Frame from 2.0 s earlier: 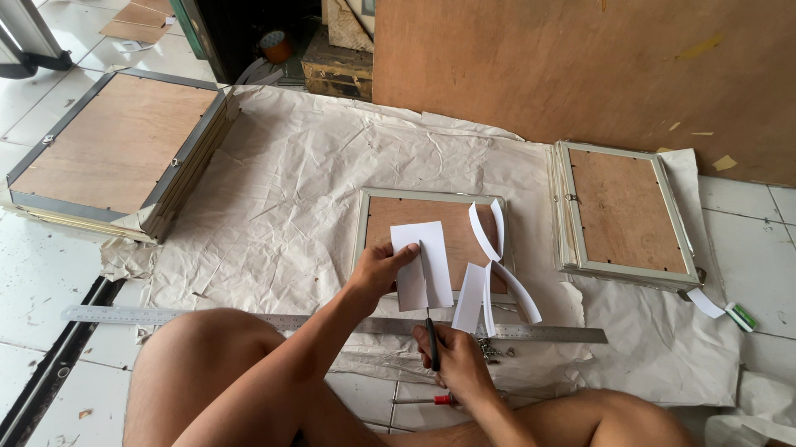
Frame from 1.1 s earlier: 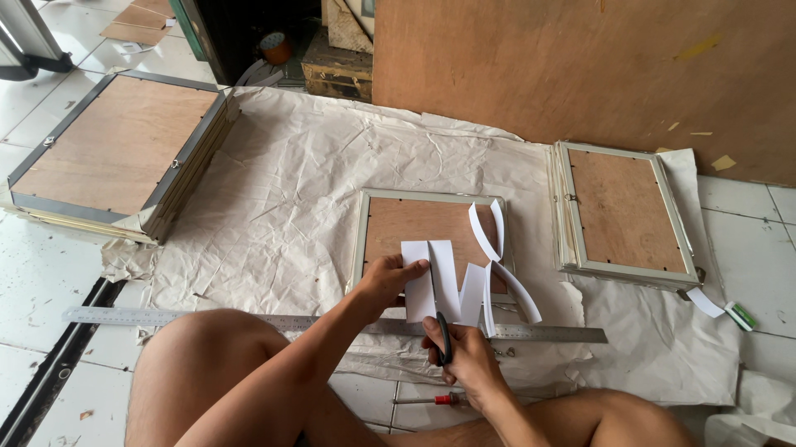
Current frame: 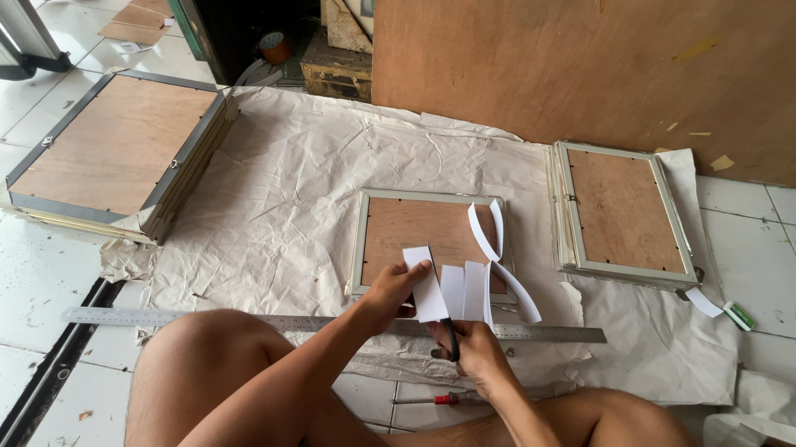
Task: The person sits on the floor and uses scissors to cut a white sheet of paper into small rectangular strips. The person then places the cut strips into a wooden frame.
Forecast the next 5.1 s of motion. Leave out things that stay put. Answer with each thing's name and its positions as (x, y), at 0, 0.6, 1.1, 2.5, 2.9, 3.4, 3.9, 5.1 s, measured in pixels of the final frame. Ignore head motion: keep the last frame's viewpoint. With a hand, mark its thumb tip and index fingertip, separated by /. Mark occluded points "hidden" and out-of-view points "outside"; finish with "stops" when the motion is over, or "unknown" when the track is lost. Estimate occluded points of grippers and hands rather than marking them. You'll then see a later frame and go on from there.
black-handled scissors: (448, 318) (557, 285) (551, 298) (548, 306) stops
white paper sheet: (425, 283) (418, 292) (416, 298) (428, 268) (435, 270) (443, 295) (458, 301) (439, 293)
left hand: (426, 262)/(427, 278) (409, 252)/(433, 273) (409, 255)/(426, 260) (419, 257)/(427, 277) (423, 257)/(438, 280) (447, 298)/(454, 302) (463, 297)/(463, 326) (431, 295)/(426, 311)
right hand: (429, 320)/(440, 344) (542, 317)/(557, 327) (549, 320)/(565, 304) (480, 286)/(480, 268) (516, 289)/(471, 267) (466, 294)/(485, 273) (475, 277)/(469, 284) (498, 280)/(489, 272)

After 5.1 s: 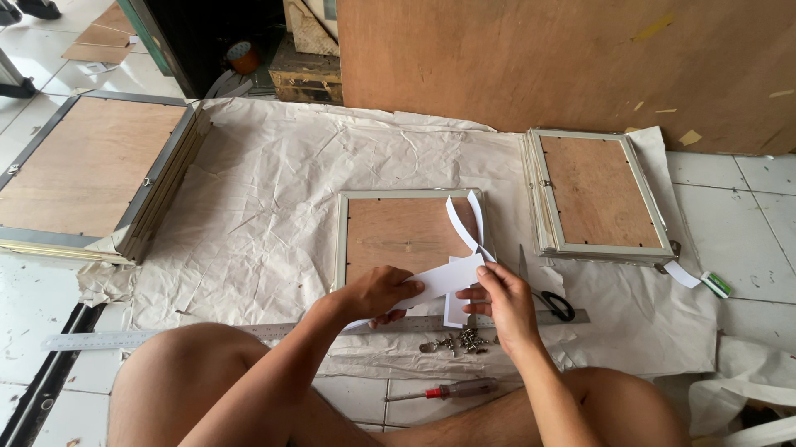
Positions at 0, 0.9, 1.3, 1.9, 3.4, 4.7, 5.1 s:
black-handled scissors: (531, 289) (531, 289) (527, 292) (538, 259) (429, 307) (455, 278) (467, 273)
white paper sheet: (423, 287) (423, 288) (415, 281) (405, 267) (395, 274) (392, 298) (392, 289)
left hand: (414, 289)/(411, 306) (411, 292)/(409, 308) (404, 287)/(400, 302) (392, 272)/(390, 289) (389, 277)/(383, 294) (409, 296)/(402, 311) (399, 292)/(392, 304)
right hand: (479, 268)/(471, 262) (476, 276)/(471, 268) (514, 323)/(551, 306) (520, 291)/(527, 260) (415, 325)/(418, 318) (432, 302)/(439, 285) (441, 293)/(449, 278)

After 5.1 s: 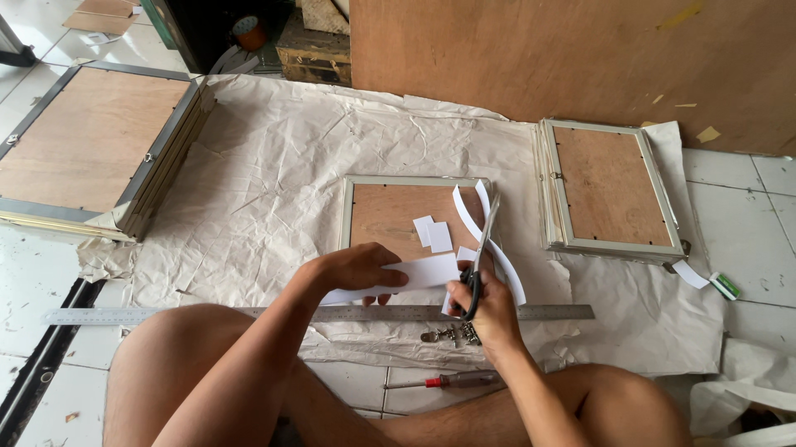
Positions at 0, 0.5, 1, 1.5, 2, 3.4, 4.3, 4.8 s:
black-handled scissors: (476, 264) (422, 308) (424, 303) (423, 304) (447, 280) (427, 297) (431, 296) (472, 267)
white paper sheet: (398, 278) (387, 265) (385, 267) (384, 267) (383, 290) (408, 258) (393, 258) (418, 288)
left hand: (405, 281)/(397, 293) (394, 266)/(389, 277) (398, 269)/(385, 282) (395, 267)/(383, 280) (414, 282)/(406, 296) (403, 262)/(397, 273) (404, 259)/(395, 272) (425, 283)/(425, 283)
right hand: (448, 283)/(456, 269) (408, 330)/(406, 316) (413, 316)/(408, 313) (409, 319)/(412, 318) (423, 297)/(431, 279) (414, 314)/(408, 308) (418, 310)/(415, 312) (442, 293)/(451, 274)

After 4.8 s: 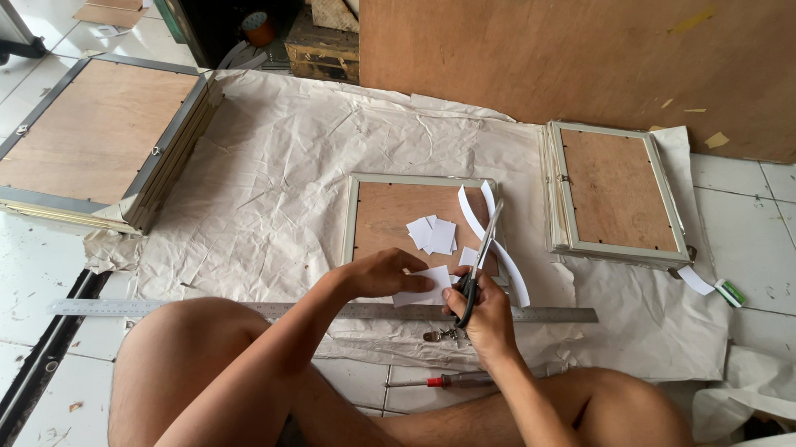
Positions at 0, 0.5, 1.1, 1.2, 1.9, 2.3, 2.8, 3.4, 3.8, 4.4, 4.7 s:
black-handled scissors: (476, 267) (483, 261) (427, 290) (429, 288) (427, 287) (446, 274) (455, 267) (511, 267) (453, 298) (451, 268) (473, 279)
white paper sheet: (422, 287) (433, 272) (434, 235) (437, 241) (433, 244) (403, 256) hidden hidden hidden hidden hidden
long curved white paper strip: (514, 272) (514, 272) (514, 272) (514, 272) (514, 272) (514, 272) (514, 272) (495, 251) (429, 271) (370, 235) (393, 235)
folded white paper strip: (468, 258) (468, 258) (468, 258) (468, 258) (468, 258) (468, 258) (468, 258) (468, 258) (451, 268) (433, 279) (449, 276)
left hand: (429, 282)/(429, 282) (425, 263)/(426, 255) (417, 248)/(402, 252) (420, 250)/(405, 256) (417, 253)/(405, 255) (420, 262)/(405, 261) (389, 234)/(344, 227) (445, 282)/(446, 265) (441, 279)/(435, 262) (368, 228)/(385, 260) (391, 235)/(407, 256)
right hand: (445, 292)/(455, 274) (445, 284)/(465, 262) (407, 307)/(411, 291) (412, 302)/(414, 292) (417, 300)/(416, 310) (429, 284)/(428, 290) (435, 283)/(441, 278) (488, 281)/(507, 266) (433, 317)/(440, 299) (426, 289)/(458, 271) (446, 293)/(455, 295)

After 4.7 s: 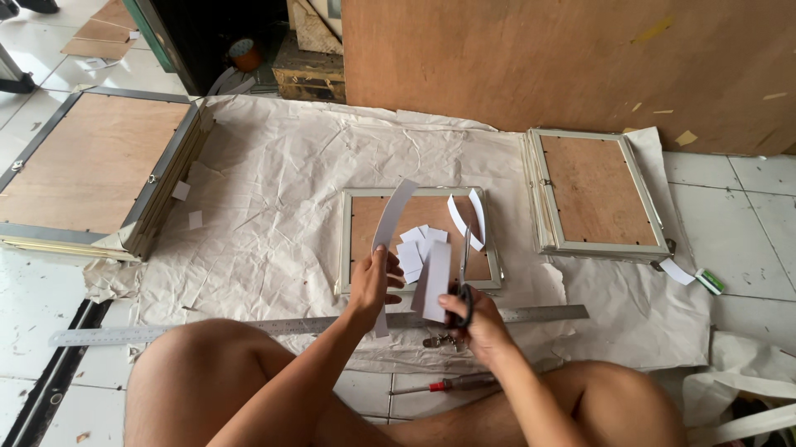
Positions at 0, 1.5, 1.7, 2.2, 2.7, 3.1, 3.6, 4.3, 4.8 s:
black-handled scissors: (463, 283) (505, 258) (512, 259) (513, 260) (525, 256) (529, 260) (527, 281) (498, 272) (432, 290)
long curved white paper strip: (384, 246) (443, 289) (440, 285) (436, 285) (431, 277) (430, 277) (419, 267) (394, 253) (388, 247)
left hand: (383, 246)/(398, 266) (449, 297)/(448, 321) (442, 297)/(441, 311) (437, 294)/(432, 310) (432, 286)/(419, 300) (431, 288)/(416, 303) (432, 299)/(431, 289) (417, 258)/(417, 262) (407, 249)/(417, 259)
right hand: (438, 298)/(447, 300) (460, 266)/(475, 266) (470, 261)/(485, 263) (473, 261)/(491, 257) (486, 259)/(506, 253) (488, 258)/(510, 256) (493, 264)/(514, 272) (461, 272)/(481, 268) (413, 306)/(415, 297)

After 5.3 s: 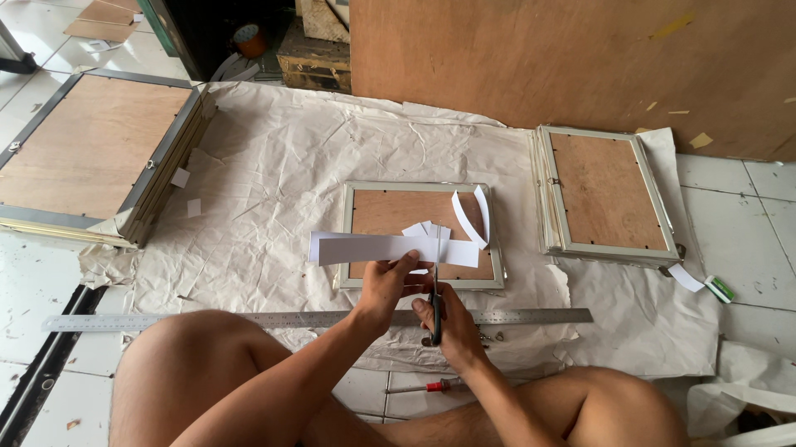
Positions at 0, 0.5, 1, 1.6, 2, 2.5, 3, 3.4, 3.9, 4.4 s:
black-handled scissors: (437, 288) (440, 287) (435, 287) (478, 272) (496, 265) (436, 295) (430, 291) (428, 290) (430, 287) (479, 271)
long curved white paper strip: (396, 250) (395, 250) (390, 248) (397, 256) (413, 259) (386, 244) (405, 257) (401, 253) (381, 254) (404, 264)
left hand: (415, 252)/(425, 261) (415, 252)/(425, 259) (410, 252)/(421, 258) (443, 268)/(438, 271) (433, 264)/(422, 262) (409, 242)/(396, 245) (423, 261)/(420, 267) (419, 258)/(420, 262) (421, 260)/(421, 267) (449, 272)/(431, 277)
right hand: (417, 301)/(419, 291) (420, 298)/(421, 291) (422, 297)/(420, 302) (449, 280)/(463, 266) (464, 276)/(482, 261) (408, 310)/(418, 286) (409, 306)/(412, 290) (415, 301)/(414, 303) (417, 299)/(415, 304) (448, 283)/(463, 268)

